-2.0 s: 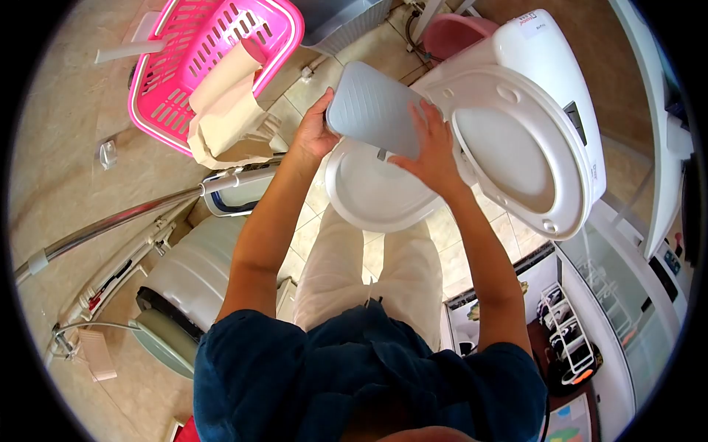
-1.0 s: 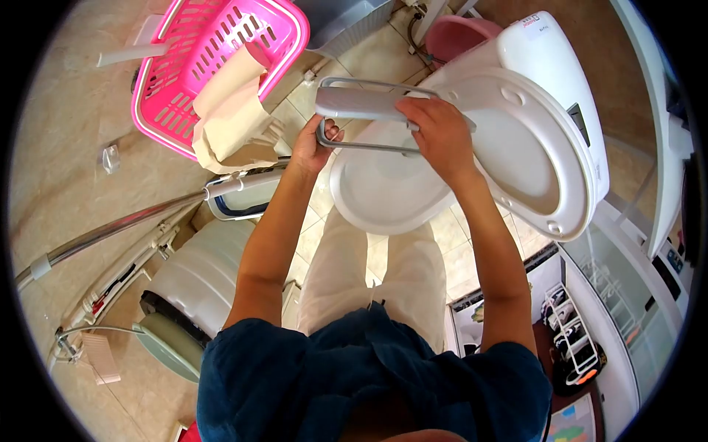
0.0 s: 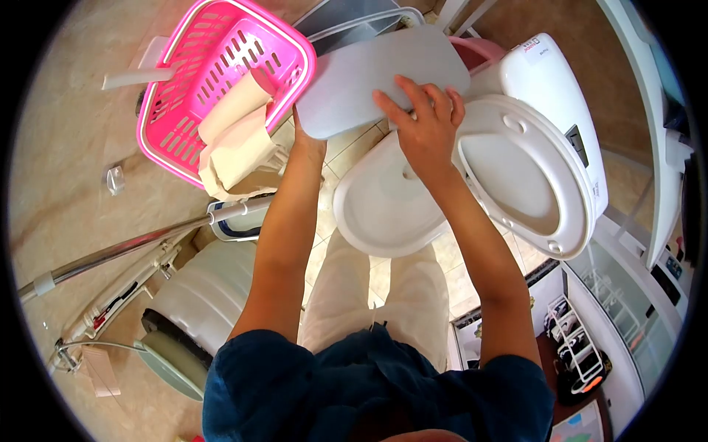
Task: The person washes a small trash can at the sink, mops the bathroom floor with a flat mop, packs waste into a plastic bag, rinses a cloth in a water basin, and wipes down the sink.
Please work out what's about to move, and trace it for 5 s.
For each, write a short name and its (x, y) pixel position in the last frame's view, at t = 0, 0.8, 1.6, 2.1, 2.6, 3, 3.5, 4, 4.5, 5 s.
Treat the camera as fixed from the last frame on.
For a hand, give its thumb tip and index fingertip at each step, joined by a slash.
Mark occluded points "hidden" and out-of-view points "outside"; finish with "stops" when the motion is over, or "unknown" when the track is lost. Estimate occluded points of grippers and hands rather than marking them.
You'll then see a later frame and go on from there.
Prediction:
gray trash can lid with hinged rim: (374, 80) (355, 50) (354, 48) (353, 47) (349, 40) (337, 39) (331, 39) (324, 39) (324, 36) (345, 43)
left hand: (301, 78)/(320, 64) (284, 65)/(299, 53) (294, 63)/(301, 52) (302, 74)/(295, 65) (291, 54)/(295, 43) (279, 53)/(289, 34) (278, 53)/(285, 32) (300, 67)/(289, 59) (318, 75)/(303, 62) (319, 72)/(309, 57)
right hand: (403, 112)/(384, 94) (386, 63)/(364, 54) (391, 66)/(362, 50) (384, 66)/(360, 53) (391, 56)/(364, 42) (383, 44)/(358, 33) (372, 39)/(354, 25) (365, 29)/(350, 15) (362, 24)/(346, 9) (397, 27)/(391, 1)

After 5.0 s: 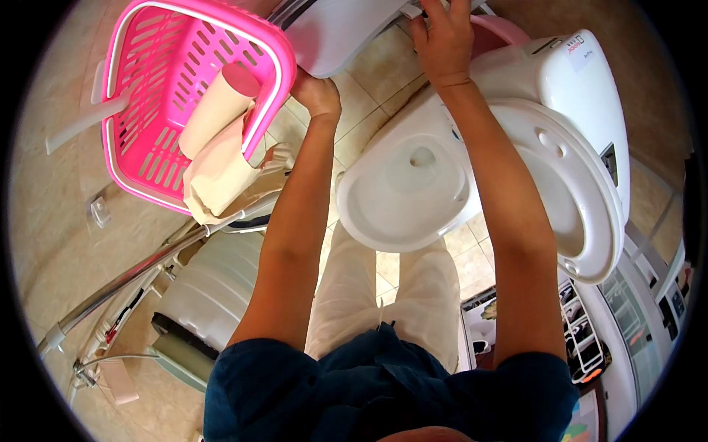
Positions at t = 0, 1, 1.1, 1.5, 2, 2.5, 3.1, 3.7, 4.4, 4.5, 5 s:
gray trash can lid with hinged rim: (343, 28) (326, 25) (321, 24) (316, 22) (333, 23) (335, 28) (320, 17) (303, 14) (286, 12) (280, 12) (285, 14)
left hand: (313, 61)/(299, 45) (305, 54)/(290, 46) (307, 54)/(285, 48) (309, 53)/(292, 46) (306, 48)/(295, 45) (311, 52)/(298, 45) (308, 54)/(292, 42) (309, 48)/(293, 44) (318, 26)/(270, 28) (318, 31)/(273, 31) (316, 28)/(270, 25)
right hand: (411, 8)/outside outside outside outside outside outside outside outside outside outside outside

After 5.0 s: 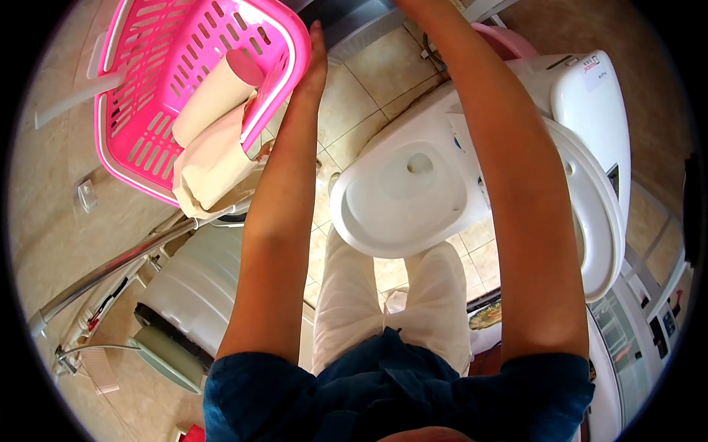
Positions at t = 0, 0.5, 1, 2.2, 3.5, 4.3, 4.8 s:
gray trash can lid with hinged rim: (299, 3) (357, 34) (367, 34) (362, 29) (368, 30) outside outside
flat mop with long handle: (169, 234) (169, 234) (169, 234) (169, 234) (169, 234) (169, 234) (161, 214)
left hand: (329, 21)/(281, 13) (320, 36)/(296, 17) (319, 39)/(299, 29) (303, 35)/(287, 37) (294, 41)/(287, 38) (199, 259)/(180, 263) (114, 232)/(117, 233)
right hand: outside outside outside outside outside (417, 171)/(418, 148) (411, 369)/(402, 358)

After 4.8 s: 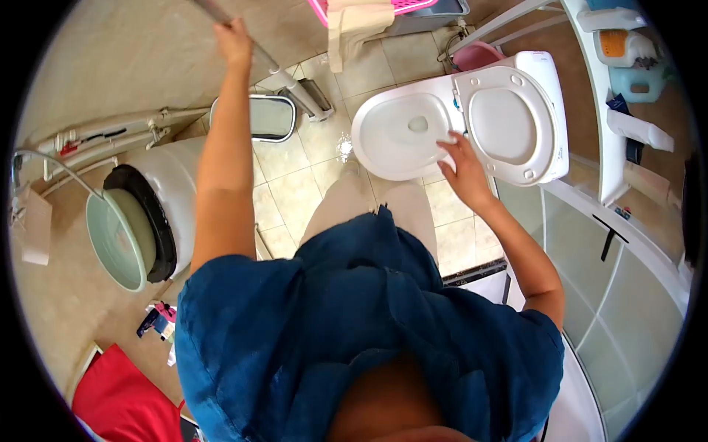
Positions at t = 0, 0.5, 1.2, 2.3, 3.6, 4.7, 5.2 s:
flat mop with long handle: (252, 46) (376, 84) (423, 257) (376, 309) (444, 298) (451, 317) (407, 325)
left hand: (237, 17)/(229, 24) (369, 109)/(358, 99) (420, 251)/(417, 247) (330, 263)/(331, 265) (436, 295)/(420, 283) (456, 308)/(457, 304) (402, 306)/(383, 307)
right hand: (443, 164)/(442, 144) (495, 230)/(461, 231) (519, 309)/(526, 306) (462, 386)/(474, 382) (506, 335)/(505, 329) (511, 346)/(510, 334) (472, 341)/(464, 330)

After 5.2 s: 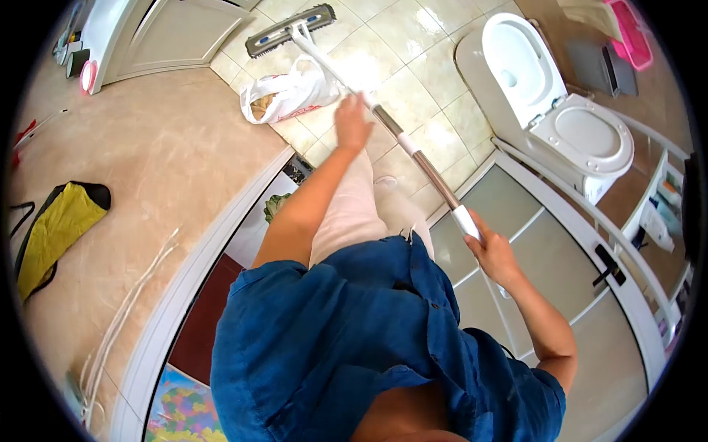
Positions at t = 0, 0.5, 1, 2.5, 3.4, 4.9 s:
flat mop with long handle: (393, 127) (349, 44) (365, 32) (361, 198) (403, 216) (439, 336)
white plastic bag with red print: (290, 94) (290, 94) (283, 102) (265, 281) (265, 281) hidden
left hand: (373, 123)/(361, 93) (316, 73)/(297, 55) (319, 119)/(316, 119) (286, 262)/(276, 258) (404, 188)/(408, 186) (445, 322)/(449, 319)
right hand: (468, 238)/(472, 211) (459, 143)/(456, 111) (488, 102)/(477, 74) (453, 272)/(449, 238) (481, 335)/(483, 307) (421, 435)/(432, 420)

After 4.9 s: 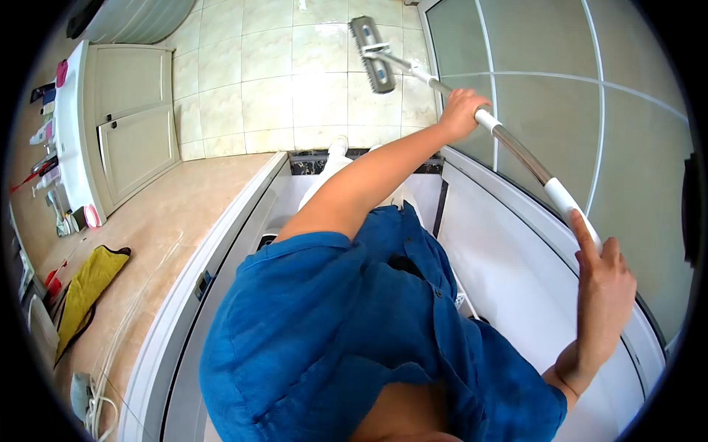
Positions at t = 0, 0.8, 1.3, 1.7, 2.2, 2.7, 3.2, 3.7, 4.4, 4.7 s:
flat mop with long handle: (470, 107) (342, 138) (380, 214) (454, 269) (470, 254) (426, 137) (261, 141) (250, 163) (207, 110) (200, 79)
left hand: (487, 114)/(487, 108) (351, 136)/(353, 135) (375, 201)/(380, 199) (452, 262)/(456, 261) (464, 238)/(467, 240) (430, 125)/(434, 120) (278, 125)/(280, 120) (272, 138)/(270, 136) (237, 96)/(233, 103) (221, 87)/(222, 85)
right hand: (596, 261)/(583, 210) (471, 248)/(461, 211) (470, 312)/(461, 291) (491, 382)/(497, 364) (499, 378)/(506, 360) (501, 290)/(499, 264) (370, 226)/(345, 207) (371, 220)/(340, 204) (278, 54)/(242, 56) (263, 5)/(246, 2)

